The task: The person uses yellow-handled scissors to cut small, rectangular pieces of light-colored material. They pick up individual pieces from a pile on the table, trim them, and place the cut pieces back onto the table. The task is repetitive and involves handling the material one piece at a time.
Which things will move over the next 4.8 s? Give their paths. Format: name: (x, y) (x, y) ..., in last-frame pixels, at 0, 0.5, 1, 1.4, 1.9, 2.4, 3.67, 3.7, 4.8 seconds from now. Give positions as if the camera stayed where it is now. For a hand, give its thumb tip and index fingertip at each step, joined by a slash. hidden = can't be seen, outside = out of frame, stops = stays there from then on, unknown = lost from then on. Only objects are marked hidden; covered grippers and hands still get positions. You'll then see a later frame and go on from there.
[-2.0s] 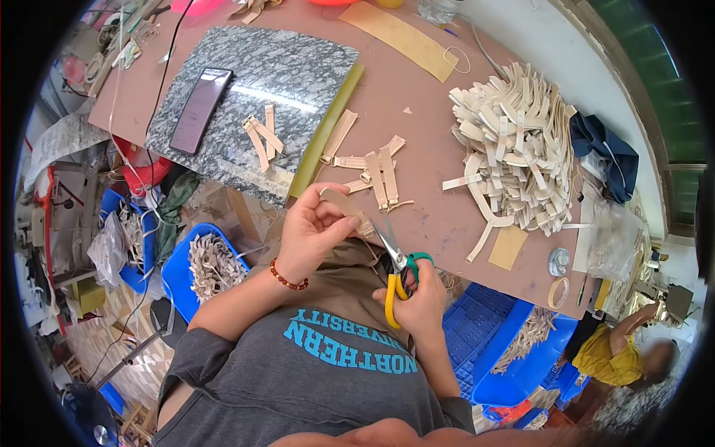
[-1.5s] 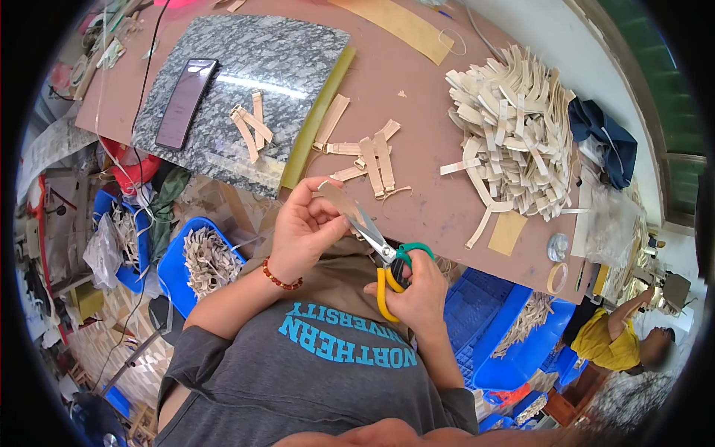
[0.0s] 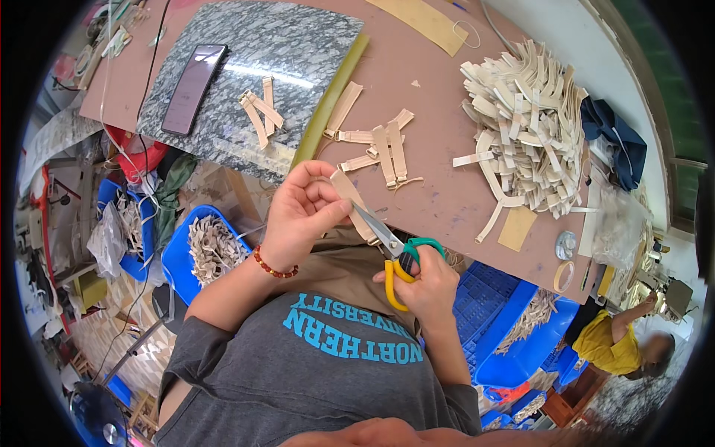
beige strap with metal buckle: (354, 206) (357, 211) (358, 214) (361, 219) (363, 226) (360, 229) (334, 191) (335, 191) (342, 203)
left hand: (345, 203)/(337, 174) (347, 208)/(337, 180) (349, 212)/(337, 185) (355, 220)/(344, 188) (356, 225)/(346, 191) (351, 226)/(347, 188) (343, 211)/(337, 182) (343, 211)/(338, 181) (348, 220)/(340, 189)
right hand: (377, 273)/(415, 261) (372, 273)/(411, 256) (369, 274)/(410, 257) (370, 267)/(409, 256) (368, 268)/(406, 254) (359, 271)/(399, 260) (371, 288)/(410, 251) (371, 288)/(409, 251) (369, 273)/(407, 254)

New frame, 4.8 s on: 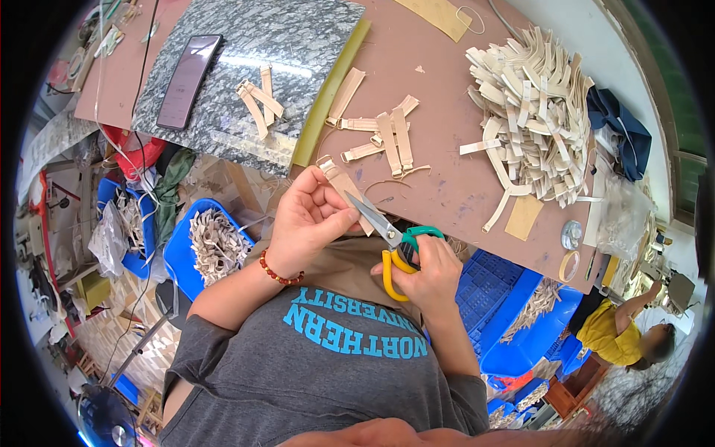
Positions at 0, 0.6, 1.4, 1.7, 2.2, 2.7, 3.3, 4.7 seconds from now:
yellow and green handled scissors: (393, 238) (391, 238) (396, 242) (432, 234) (438, 229) (411, 233) (407, 238) (404, 242)
beige strap with metal buckle: (346, 193) (355, 210) (361, 220) (266, 110) (272, 119) stops
beige strap with metal buckle: (390, 144) (390, 144) (390, 144) (390, 144) (377, 161) (363, 179) (351, 179) (352, 184)
left hand: (353, 211)/(344, 179) (343, 205)/(335, 176) (343, 207)/(336, 173) (252, 98)/(249, 75) (373, 153)/(391, 142) (366, 182)/(362, 161) (356, 187)/(352, 170) (353, 194)/(348, 169)
right hand: (375, 265)/(414, 245) (373, 268)/(410, 244) (375, 263)/(413, 252) (407, 253)/(435, 246) (416, 246)/(443, 238) (382, 264)/(424, 241) (388, 267)/(429, 244) (387, 271)/(426, 245)

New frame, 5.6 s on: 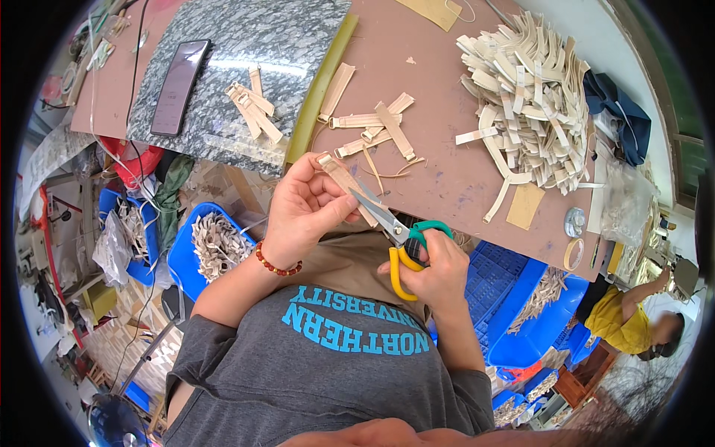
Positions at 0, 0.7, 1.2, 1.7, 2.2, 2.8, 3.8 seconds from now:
yellow and green handled scissors: (400, 234) (398, 232) (398, 231) (398, 231) (406, 229) (435, 216) (400, 234)
beige strap with metal buckle: (349, 188) (356, 199) (356, 200) (363, 209) (364, 212) (387, 224) (345, 179)
left hand: (351, 199)/(344, 169) (345, 191)/(337, 160) (337, 183)/(329, 154) (342, 194)/(333, 165) (343, 195)/(336, 161) (383, 243)/(385, 239) (357, 202)/(356, 172)
right hand: (382, 265)/(420, 241) (378, 261)/(420, 245) (384, 258)/(423, 248) (381, 260)/(421, 246) (385, 257)/(420, 241) (393, 236)/(419, 219) (380, 270)/(421, 239)

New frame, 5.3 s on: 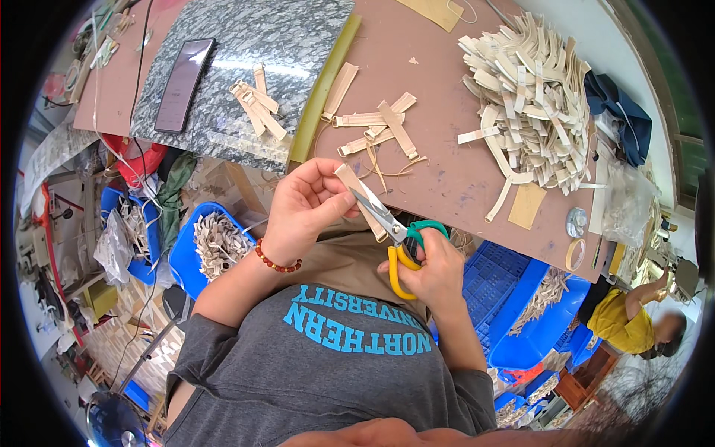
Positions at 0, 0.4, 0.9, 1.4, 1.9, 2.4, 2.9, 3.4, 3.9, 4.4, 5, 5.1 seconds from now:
yellow and green handled scissors: (398, 234) (397, 234) (396, 231) (395, 229) (413, 233) (385, 143) (418, 220) (423, 217) (430, 222) (421, 222) (428, 226) (430, 227)
beige strap with metal buckle: (361, 201) (360, 201) (365, 208) (369, 215) (325, 199) hidden hidden hidden (299, 132) stops
beige strap with metal buckle: (362, 120) (362, 120) (362, 120) (362, 120) (362, 120) (367, 104) (372, 87) (351, 84) stops
left hand: (349, 194)/(348, 172) (348, 195)/(349, 171) (351, 202)/(357, 178) (355, 206)/(359, 181) (309, 185)/(313, 159) (355, 123)/(358, 112) (360, 88)/(358, 87) (340, 120)/(345, 100) (201, 131)/(181, 119) (192, 143)/(168, 129) (359, 135)/(360, 115) (367, 121)/(368, 98)
right hand: (378, 266)/(421, 246) (377, 268)/(418, 250) (380, 260)/(420, 246) (382, 255)/(417, 245) (389, 258)/(422, 244) (374, 171)/(398, 162) (396, 245)/(416, 233) (404, 248)/(417, 226) (409, 248)/(421, 231) (401, 248)/(421, 239) (410, 249)/(420, 232) (408, 249)/(422, 234)

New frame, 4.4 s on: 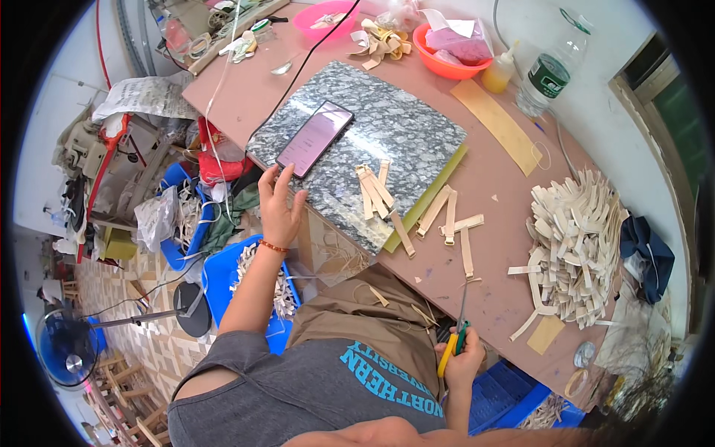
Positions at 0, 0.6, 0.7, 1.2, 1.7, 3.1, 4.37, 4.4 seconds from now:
yellow and green handled scissors: (458, 327) (462, 332) (463, 333) (468, 327) (473, 332) (454, 237) (429, 311) (429, 311)
beige strap with metal buckle: (450, 217) (450, 217) (450, 217) (468, 219) (483, 220) hidden (472, 268) (472, 268)
left hand: (303, 189)/(289, 167) (439, 246)/(446, 231) (446, 235)/(454, 218) (456, 233)/(456, 226) (459, 226)/(458, 218) (406, 312)/(415, 298) (391, 304)/(414, 287) (390, 304)/(413, 287)
right hand: (435, 344)/(454, 340) (441, 346)/(454, 335) (439, 346)/(455, 337) (441, 342)/(457, 333) (442, 344)/(459, 331) (442, 257)/(456, 248) (408, 347)/(430, 328) (408, 347)/(431, 328)

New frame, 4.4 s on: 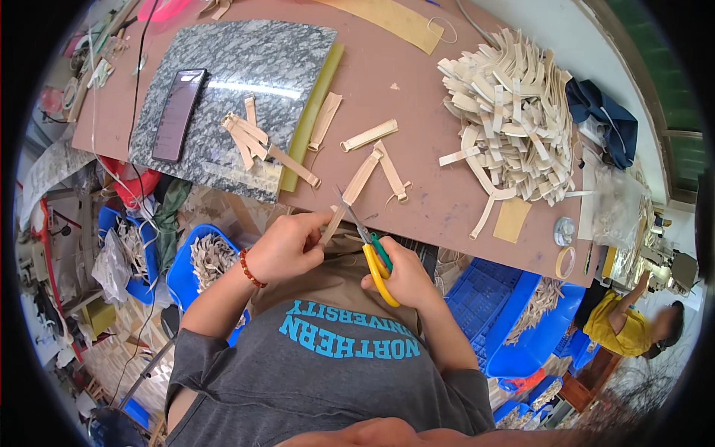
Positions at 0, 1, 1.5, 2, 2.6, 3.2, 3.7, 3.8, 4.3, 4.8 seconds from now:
yellow and green handled scissors: (366, 237) (365, 236) (391, 247) (387, 249) stops
beige strap with metal buckle: (332, 227) (315, 213) (319, 183) (343, 205) (337, 203) (343, 208) (342, 210) (344, 211) (344, 214) (345, 218)
left hand: (317, 247)/(335, 218) (288, 227)/(328, 199) (337, 198)/(330, 169) (348, 227)/(344, 185) (349, 229)/(343, 189) (340, 217)/(331, 183) (338, 213)/(331, 180) (335, 210)/(328, 178) (336, 217)/(329, 187) (336, 215)/(328, 185)
right hand: (359, 284)/(377, 254) (377, 267)/(362, 264) (368, 288)/(401, 248) (372, 287)/(409, 252) (372, 281)/(409, 261) (369, 281)/(406, 255) stops

